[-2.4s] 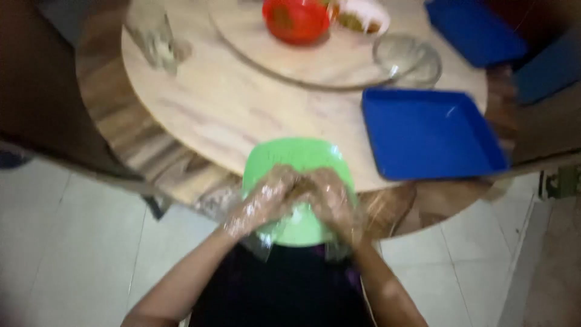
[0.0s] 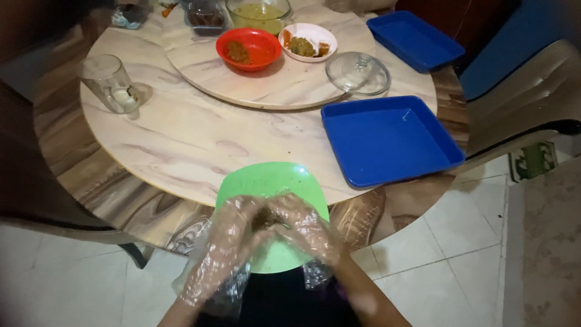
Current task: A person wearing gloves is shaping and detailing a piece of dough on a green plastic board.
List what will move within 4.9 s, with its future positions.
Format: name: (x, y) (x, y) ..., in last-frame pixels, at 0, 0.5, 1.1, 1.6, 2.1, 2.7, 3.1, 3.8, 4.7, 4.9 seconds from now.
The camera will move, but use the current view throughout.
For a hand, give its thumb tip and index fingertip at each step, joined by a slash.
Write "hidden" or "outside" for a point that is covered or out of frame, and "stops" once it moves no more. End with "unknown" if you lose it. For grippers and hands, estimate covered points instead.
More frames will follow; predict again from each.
left hand: (280, 230)/(279, 226) (266, 222)/(286, 212) (269, 233)/(265, 201) (264, 228)/(265, 212) (261, 219)/(263, 209) (262, 222)/(262, 212) (267, 216)/(262, 211) stops
right hand: (270, 227)/(260, 202) (283, 197)/(272, 207) (276, 223)/(277, 190) (275, 222)/(270, 200) (273, 207)/(271, 209) (276, 207)/(268, 208) (280, 209)/(270, 208) (273, 209)/(267, 208) (363, 171)/(331, 179) (362, 171)/(339, 193)

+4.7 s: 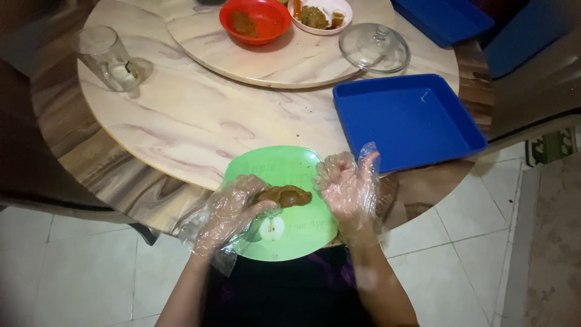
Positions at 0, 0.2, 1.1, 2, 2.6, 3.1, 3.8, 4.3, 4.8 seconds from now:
brown piece of dough: (281, 197) (283, 196) (282, 195) (282, 196) (282, 196) (283, 195) (282, 196) (268, 195) (269, 197)
right hand: (378, 154)/(344, 162) (378, 154)/(352, 177) (385, 156)/(336, 132) (383, 157)/(343, 131) (394, 159)/(356, 127) (395, 158)/(356, 126) (325, 187)/(357, 157) (294, 192)/(284, 174) (287, 200)/(278, 186)

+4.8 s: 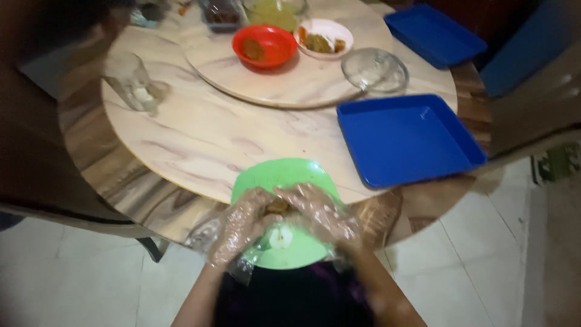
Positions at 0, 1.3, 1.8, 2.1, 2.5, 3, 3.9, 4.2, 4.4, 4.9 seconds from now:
brown piece of dough: (277, 207) (294, 204) (298, 197) (292, 213) (284, 213) (287, 211) (296, 204) (293, 203) (291, 201) (291, 197)
left hand: (286, 220)/(285, 203) (295, 209)/(295, 210) (289, 203)/(286, 201) (280, 203)/(285, 205) (295, 236)/(293, 203) (285, 220)/(291, 213) (291, 206)/(289, 193) (286, 209)/(286, 204) (285, 200)/(288, 201) (281, 205)/(284, 202)
right hand: (295, 209)/(286, 196) (320, 193)/(308, 193) (309, 207)/(312, 187) (327, 240)/(312, 235) (288, 223)/(281, 195) (300, 216)/(292, 205) (297, 220)/(290, 195) (301, 216)/(293, 197) (290, 202)/(287, 197) (300, 192)/(297, 198)

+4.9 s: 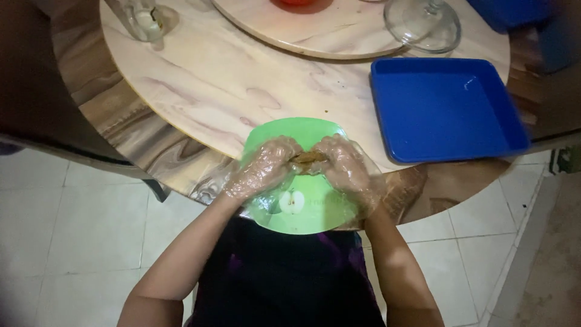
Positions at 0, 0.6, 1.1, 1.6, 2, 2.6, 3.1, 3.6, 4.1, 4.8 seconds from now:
brown piece of dough: (307, 159) (302, 166) (305, 171) (310, 163) (304, 169) (309, 168) stops
left hand: (295, 166)/(298, 163) (297, 183)/(304, 157) (306, 178)/(306, 171) (303, 165)/(296, 162) (308, 205)/(290, 168) (307, 182)/(303, 166) (304, 174)/(304, 169) (313, 188)/(308, 176) (301, 181)/(304, 175) (292, 183)/(299, 168)
right hand: (318, 156)/(314, 162) (309, 186)/(297, 152) (309, 173)/(311, 170) (337, 194)/(319, 152) (326, 212)/(311, 197) (301, 185)/(303, 160) (325, 169)/(314, 172) (316, 178)/(313, 165) (306, 186)/(308, 163) (321, 179)/(323, 166)

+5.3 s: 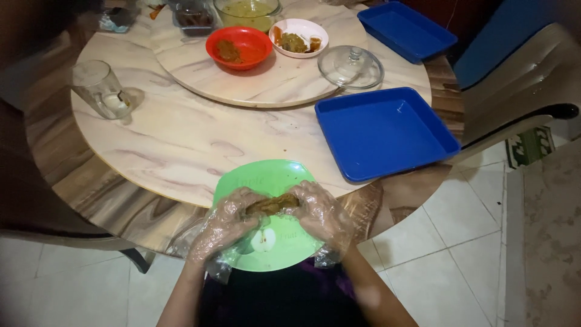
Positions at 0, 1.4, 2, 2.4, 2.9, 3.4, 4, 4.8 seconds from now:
left hand: (259, 217)/(270, 200) (252, 222)/(266, 200) (254, 218)/(259, 199) (249, 212)/(258, 196) (257, 216)/(266, 199) (273, 221)/(273, 207) (268, 211)/(265, 209) (268, 222)/(266, 214)
right hand: (287, 208)/(290, 200) (282, 208)/(286, 200) (280, 213)/(284, 201) (293, 207)/(288, 199) (368, 250)/(364, 230) (280, 216)/(277, 201) (279, 206)/(276, 193) (273, 228)/(274, 206)

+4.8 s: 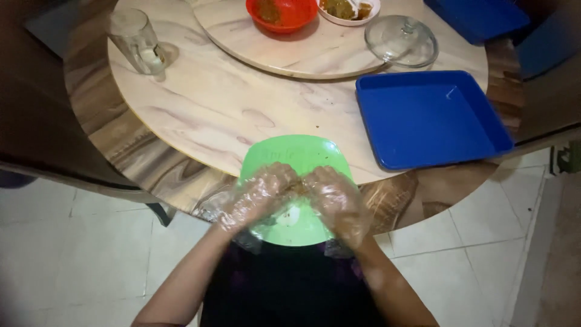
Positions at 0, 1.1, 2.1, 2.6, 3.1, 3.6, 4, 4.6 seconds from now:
left hand: (293, 205)/(292, 196) (293, 209)/(290, 192) (292, 202)/(292, 188) (298, 207)/(298, 200) (302, 203)/(300, 209) (281, 197)/(277, 178) (287, 192)/(284, 179) (311, 217)/(299, 179)
right hand: (300, 212)/(303, 190) (294, 207)/(293, 189) (299, 197)/(297, 187) (305, 208)/(294, 188) (320, 201)/(310, 181) (310, 201)/(298, 179) (305, 198)/(308, 174) (297, 215)/(298, 171)

